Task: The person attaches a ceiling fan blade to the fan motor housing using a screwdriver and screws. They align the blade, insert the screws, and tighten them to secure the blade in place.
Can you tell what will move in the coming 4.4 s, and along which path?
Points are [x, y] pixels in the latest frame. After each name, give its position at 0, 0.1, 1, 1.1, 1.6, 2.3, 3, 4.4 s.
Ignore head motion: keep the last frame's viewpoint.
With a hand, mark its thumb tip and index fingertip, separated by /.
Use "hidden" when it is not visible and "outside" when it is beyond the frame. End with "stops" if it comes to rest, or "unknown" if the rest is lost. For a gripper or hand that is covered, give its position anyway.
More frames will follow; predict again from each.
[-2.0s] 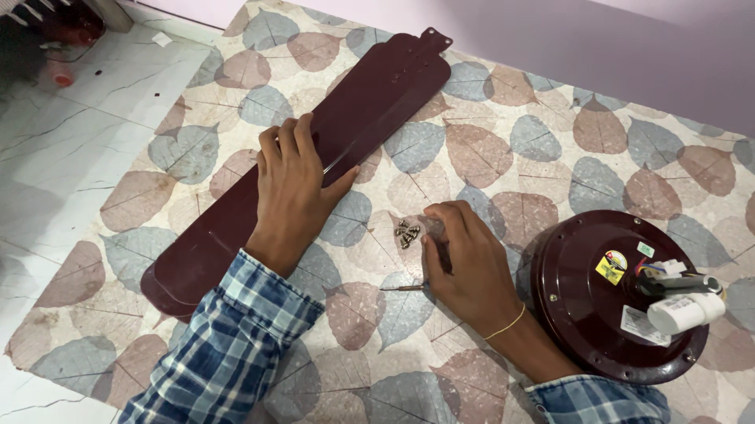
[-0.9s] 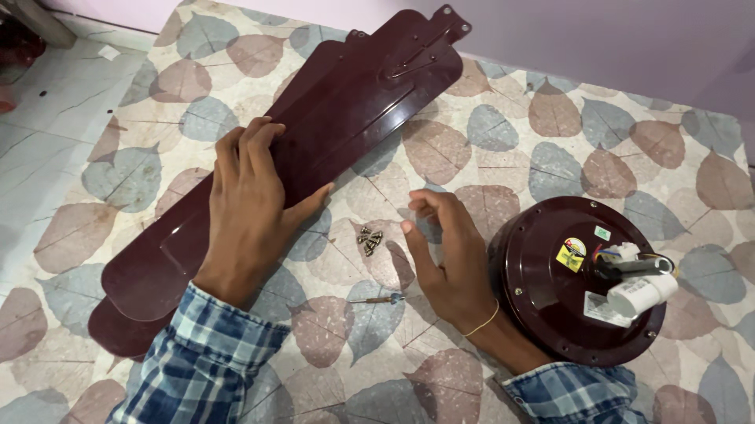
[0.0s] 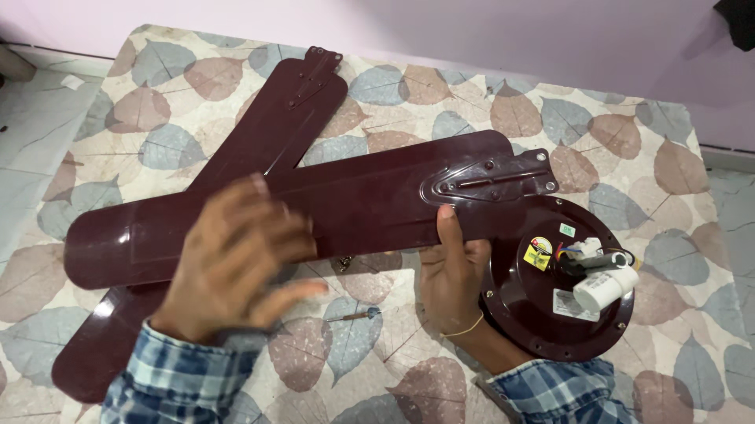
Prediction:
maroon fan blade: [313, 212] [306, 210] [269, 177] [275, 135] [274, 105] [281, 94] [285, 101] [293, 102]
round maroon fan motor housing: [557, 278] [557, 278] [557, 278] [557, 278] [551, 274] [548, 256] stops
left hand: [327, 282]/[303, 243] [354, 329]/[319, 303] [345, 210]/[357, 233] [318, 178]/[332, 211] [323, 150]/[341, 173] [342, 164]/[363, 184] [365, 182]/[366, 165] [368, 176]/[361, 156]
right hand: [450, 211]/[445, 252] [451, 222]/[437, 242] [394, 213]/[378, 214] [362, 233]/[348, 217] [428, 288]/[451, 252] [474, 283]/[483, 248] [474, 282]/[471, 234] [474, 285]/[471, 246]

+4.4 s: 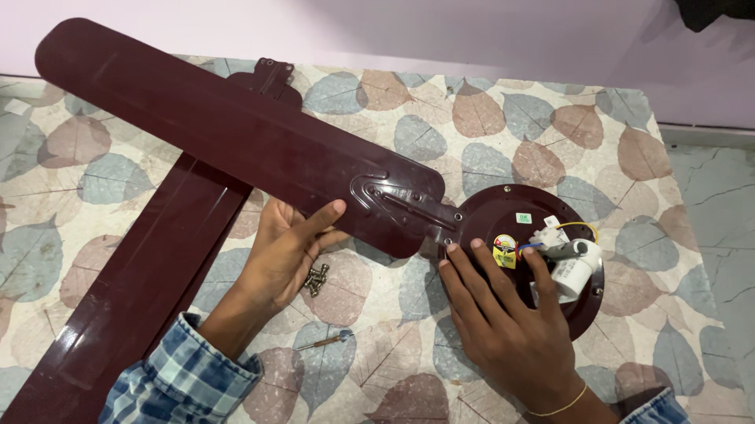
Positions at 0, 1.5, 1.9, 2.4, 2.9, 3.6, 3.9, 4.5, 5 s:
small metal screw: hidden hidden [314, 268] [382, 237] [454, 205] hidden hidden hidden [459, 217]
right hand: [456, 301]/[447, 262] [374, 292]/[346, 264] [340, 285]/[319, 263] [422, 228]/[422, 208] [479, 206]/[462, 199] [464, 213]/[463, 210] [470, 210]/[462, 206] [464, 216]/[466, 207] [480, 221]/[469, 209]

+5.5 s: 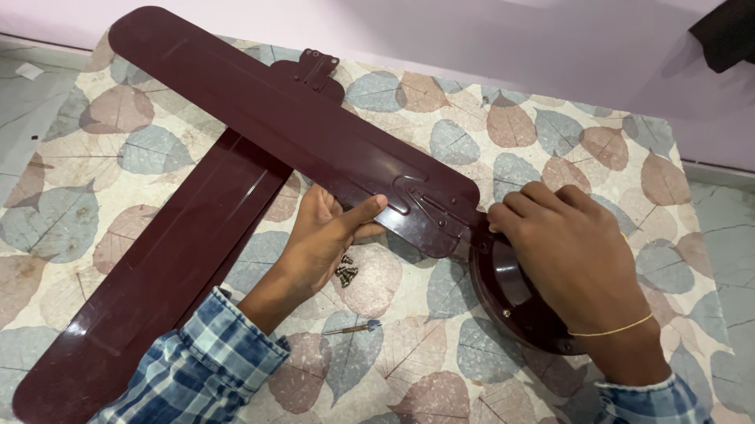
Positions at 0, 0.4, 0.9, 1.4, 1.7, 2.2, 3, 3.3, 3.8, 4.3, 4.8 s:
right hand: [508, 230]/[503, 216] [502, 230]/[497, 211] [513, 219]/[517, 204] [492, 227]/[501, 217] [495, 235]/[502, 213] [488, 229]/[501, 213] [489, 232]/[499, 216] [488, 230]/[500, 215] stops

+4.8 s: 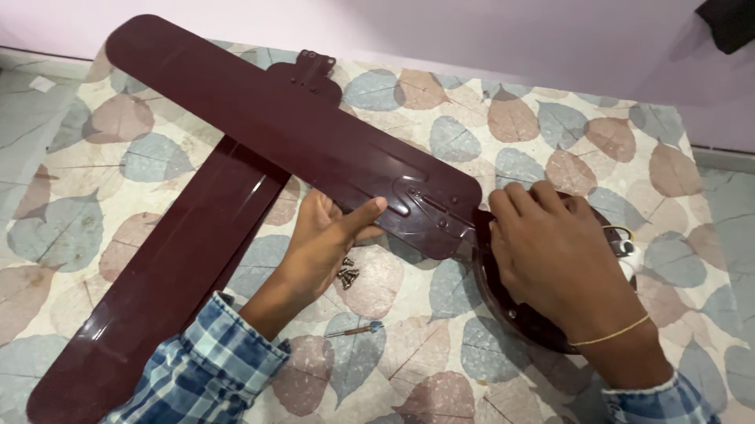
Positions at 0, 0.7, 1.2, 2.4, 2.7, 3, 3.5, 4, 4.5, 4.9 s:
maroon fan blade: [298, 134] [293, 129] [290, 131] [290, 139] stops
small screwdriver with blue end: [355, 331] [355, 331] hidden [520, 213] [520, 215] [517, 215] [512, 211] stops
left hand: [380, 202]/[370, 172] [380, 205]/[376, 185] [381, 208]/[367, 200] [385, 209]/[377, 186] [386, 209]/[377, 186] [387, 209]/[382, 185] [385, 208]/[377, 183] stops
right hand: [491, 230]/[500, 208] [385, 347]/[389, 312] [421, 314]/[416, 298] [528, 225]/[537, 211] [541, 225]/[530, 206] [543, 227]/[527, 200] [540, 224]/[518, 197] [523, 223]/[538, 219] [538, 223]/[499, 195] [539, 214]/[506, 193]

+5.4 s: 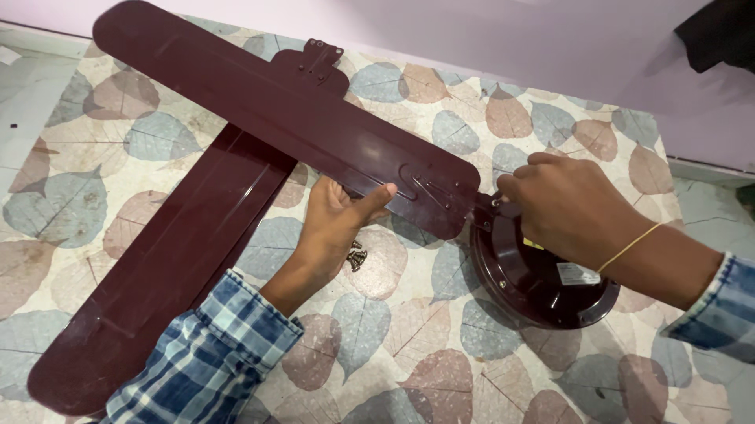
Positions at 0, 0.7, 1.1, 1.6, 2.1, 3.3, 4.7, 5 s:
maroon fan blade: [293, 118] [294, 116] [294, 116] [292, 117] [296, 114] [315, 120] [323, 120] [324, 115]
small screwdriver with blue end: [504, 197] hidden hidden hidden hidden hidden [394, 289] [394, 289]
small metal screw: hidden hidden hidden hidden hidden [379, 260] [494, 215] hidden
left hand: [390, 187]/[375, 166] [392, 190]/[378, 168] [390, 190]/[377, 169] [390, 189]/[375, 171] [386, 187]/[377, 167] [374, 180]/[374, 169] [376, 179]/[377, 155] [379, 176]/[382, 159]
right hand: [529, 205]/[514, 194] [536, 215]/[502, 184] [535, 213]/[505, 192] [509, 203]/[520, 205] [436, 274]/[428, 256] [374, 272]/[378, 258] [530, 222]/[499, 202] [529, 233]/[490, 213]

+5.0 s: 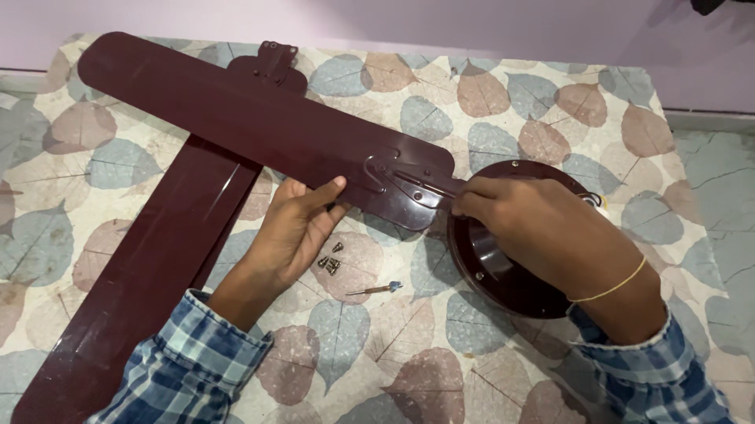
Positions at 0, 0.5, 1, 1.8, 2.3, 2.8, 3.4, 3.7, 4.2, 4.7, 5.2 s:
right hand: [498, 217]/[456, 202] [483, 228]/[452, 202] [485, 227]/[461, 195] [482, 221]/[455, 200] [459, 223]/[460, 202] [485, 234]/[461, 199] [460, 223]/[463, 207] [490, 236]/[474, 188] [465, 223]/[460, 206] [475, 228]/[453, 202] [469, 223]/[459, 210]

